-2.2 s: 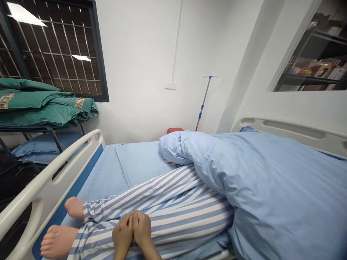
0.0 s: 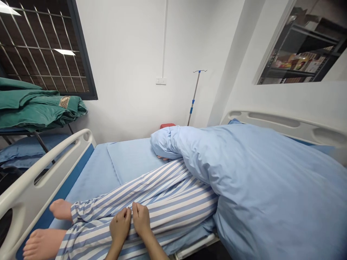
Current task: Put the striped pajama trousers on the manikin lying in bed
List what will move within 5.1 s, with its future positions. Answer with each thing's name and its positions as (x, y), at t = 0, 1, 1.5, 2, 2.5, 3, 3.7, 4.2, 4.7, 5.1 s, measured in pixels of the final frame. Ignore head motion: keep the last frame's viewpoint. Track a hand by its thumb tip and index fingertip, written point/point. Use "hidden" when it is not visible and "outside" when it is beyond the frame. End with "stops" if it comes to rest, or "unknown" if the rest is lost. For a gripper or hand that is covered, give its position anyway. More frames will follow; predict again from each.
blue and white striped pajama trousers: (145, 211) (144, 209) (144, 208) (145, 208) (147, 206) (147, 205) (146, 204) (147, 203) (150, 202) (147, 204)
left hand: (129, 209)/(129, 217) (134, 207)/(136, 205) (137, 206)/(140, 210) (138, 207)/(140, 212) (140, 193)/(139, 205) (142, 202)/(145, 204) (145, 201)/(146, 210) (147, 204)/(148, 209) (155, 192)/(156, 201) (154, 200)/(155, 201)
right hand: (135, 202)/(132, 214) (138, 202)/(136, 213) (141, 191)/(140, 204) (143, 198)/(141, 209) (144, 197)/(140, 208) (146, 196)/(142, 206) (154, 189)/(152, 201) (155, 195)/(153, 204) (160, 193)/(155, 203) (160, 193)/(156, 203)

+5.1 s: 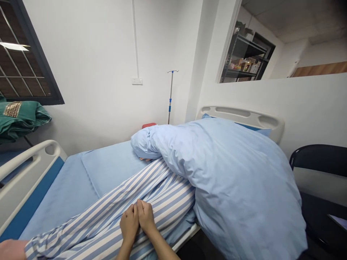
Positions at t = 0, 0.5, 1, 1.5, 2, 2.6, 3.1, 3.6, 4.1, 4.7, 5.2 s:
blue and white striped pajama trousers: (127, 215) (127, 216) (127, 215) (131, 209) (128, 212) (128, 213) (132, 214) (129, 209) (131, 211) stops
left hand: (135, 208)/(137, 209) (136, 209)/(138, 212) (138, 208)/(139, 215) (140, 194)/(140, 206) (146, 199)/(147, 209) (145, 200)/(147, 208) (147, 202)/(148, 211) (151, 189)/(153, 198) (152, 196)/(154, 199) (153, 196)/(153, 197) (156, 191)/(158, 196)
right hand: (139, 200)/(136, 211) (139, 196)/(139, 209) (146, 199)/(145, 209) (148, 197)/(147, 209) (148, 199)/(146, 208) (151, 191)/(151, 203) (152, 194)/(151, 205) (155, 191)/(155, 202) (155, 192)/(154, 201) (155, 188)/(155, 196) (158, 186)/(157, 195)

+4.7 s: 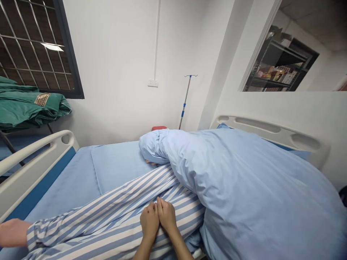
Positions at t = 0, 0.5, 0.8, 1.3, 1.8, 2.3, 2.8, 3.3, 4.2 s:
blue and white striped pajama trousers: (132, 217) (132, 218) (132, 216) (129, 221) (131, 219) (131, 216) (133, 210) (132, 210) (134, 213)
left hand: (155, 204)/(155, 206) (158, 199)/(160, 206) (162, 194)/(166, 201) (162, 201)/(164, 202) (164, 201)/(167, 207) (165, 200)/(167, 209) (175, 196)/(176, 205) (173, 197)/(176, 205) (178, 199)/(179, 207)
right hand: (159, 197)/(157, 206) (162, 195)/(160, 204) (167, 194)/(167, 205) (166, 195)/(166, 206) (168, 194)/(167, 204) (173, 193)/(172, 204) (177, 192)/(176, 202) (176, 188)/(176, 199) (182, 191)/(179, 200)

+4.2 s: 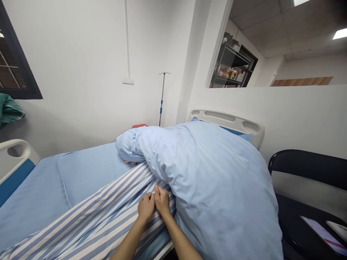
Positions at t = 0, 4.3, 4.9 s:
blue and white striped pajama trousers: (106, 220) (104, 235) (91, 242)
right hand: (156, 186)/(154, 195) (160, 183)/(159, 188) (91, 227)/(93, 239)

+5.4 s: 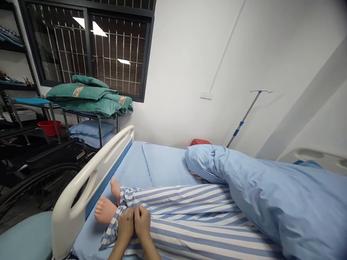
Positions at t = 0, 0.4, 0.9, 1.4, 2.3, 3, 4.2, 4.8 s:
left hand: (132, 213)/(136, 211) (135, 207)/(136, 210) (139, 206)/(140, 207) (141, 211)/(141, 209) (148, 208)/(149, 215) (155, 206)/(152, 216) (164, 204)/(163, 214) (166, 214)/(165, 223)
right hand: (136, 205)/(136, 217) (140, 203)/(140, 213) (142, 200)/(142, 211) (147, 201)/(147, 213) (152, 203)/(149, 215) (158, 208)/(152, 218) (168, 208)/(161, 218) (175, 208)/(170, 220)

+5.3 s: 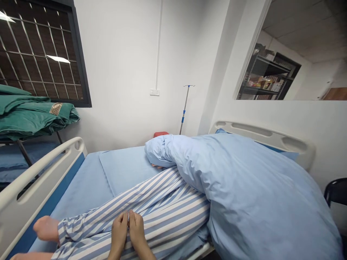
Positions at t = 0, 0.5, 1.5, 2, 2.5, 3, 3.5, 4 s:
blue and white striped pajama trousers: (139, 218) (139, 217) (141, 215) (142, 214) (142, 215) (143, 215) (145, 215) (147, 212)
left hand: (128, 212)/(128, 222) (130, 220)/(131, 227) (138, 217)/(139, 224) (142, 209)/(144, 217) (145, 216)/(146, 222) (153, 210)/(153, 219) (154, 212)/(154, 221) (161, 210)/(162, 218)
right hand: (131, 210)/(126, 224) (134, 210)/(131, 224) (143, 209)/(140, 221) (146, 206)/(142, 219) (152, 204)/(149, 216) (155, 202)/(152, 214) (161, 205)/(159, 213) (166, 199)/(163, 211)

